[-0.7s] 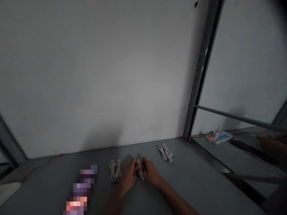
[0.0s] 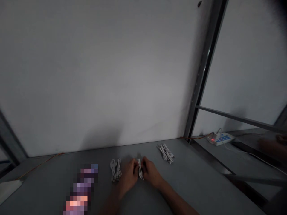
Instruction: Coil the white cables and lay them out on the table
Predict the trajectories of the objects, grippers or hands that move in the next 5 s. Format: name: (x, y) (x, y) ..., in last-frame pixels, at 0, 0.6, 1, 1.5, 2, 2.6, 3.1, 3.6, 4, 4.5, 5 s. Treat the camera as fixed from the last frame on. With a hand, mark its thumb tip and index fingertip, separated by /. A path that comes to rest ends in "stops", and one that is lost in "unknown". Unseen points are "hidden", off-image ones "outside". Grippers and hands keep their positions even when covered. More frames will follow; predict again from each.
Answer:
left hand: (138, 166)/(140, 168) (137, 166)/(139, 167) (134, 166)/(136, 169) (131, 167)/(134, 170) unknown
right hand: (141, 166)/(142, 167) (143, 167)/(138, 164) (144, 164)/(141, 167) (147, 165)/(147, 167) (149, 168)/(148, 169) (148, 170)/(151, 171) (148, 170)/(153, 170) (149, 170)/(153, 169) (150, 171)/(152, 168) (148, 168)/(149, 168) (148, 169)/(146, 169)

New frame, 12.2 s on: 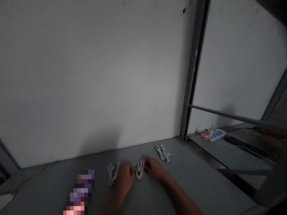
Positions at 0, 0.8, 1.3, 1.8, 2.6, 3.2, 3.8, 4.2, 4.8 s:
coiled white cable: (140, 169) (140, 170) (139, 168) (136, 168) (144, 176) (141, 172) (142, 174) stops
left hand: (131, 167)/(133, 172) (133, 164)/(133, 172) (143, 170)/(140, 169) (137, 173)/(136, 168) (143, 184)/(145, 179) (138, 179)/(138, 175) (139, 179)/(140, 174) (140, 166)/(142, 161) (139, 165)/(143, 164)
right hand: (145, 168)/(144, 169) (146, 168)/(144, 168) (144, 168)/(143, 168) (153, 158)/(152, 160) (147, 158)/(144, 155) (149, 159)/(145, 159) (142, 160)/(141, 159) (141, 163)/(139, 164) (140, 164)/(139, 165)

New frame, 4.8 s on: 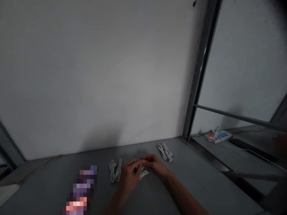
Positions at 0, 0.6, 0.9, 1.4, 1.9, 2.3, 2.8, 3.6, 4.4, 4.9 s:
left hand: (141, 163)/(145, 162) (141, 163)/(145, 162) (141, 163)/(144, 163) (141, 163)/(145, 162) (141, 163)/(144, 164) (141, 163)/(144, 159) (141, 163)/(144, 164) (140, 163)/(143, 165) (140, 166)/(142, 173) (140, 167)/(141, 174)

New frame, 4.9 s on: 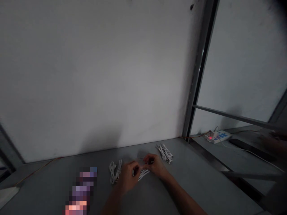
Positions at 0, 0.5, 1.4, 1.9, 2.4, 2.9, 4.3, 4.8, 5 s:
left hand: (140, 168)/(141, 175) (141, 165)/(143, 169) (142, 165)/(144, 169) (141, 167)/(145, 171) (141, 167)/(144, 174) (141, 168)/(143, 175) unknown
right hand: (140, 167)/(144, 163) (140, 163)/(142, 163) (141, 163)/(142, 165) (141, 164)/(142, 165) (141, 165)/(142, 168) (140, 165)/(141, 168) (143, 165)/(144, 165) (143, 164)/(141, 161) (143, 158)/(141, 159)

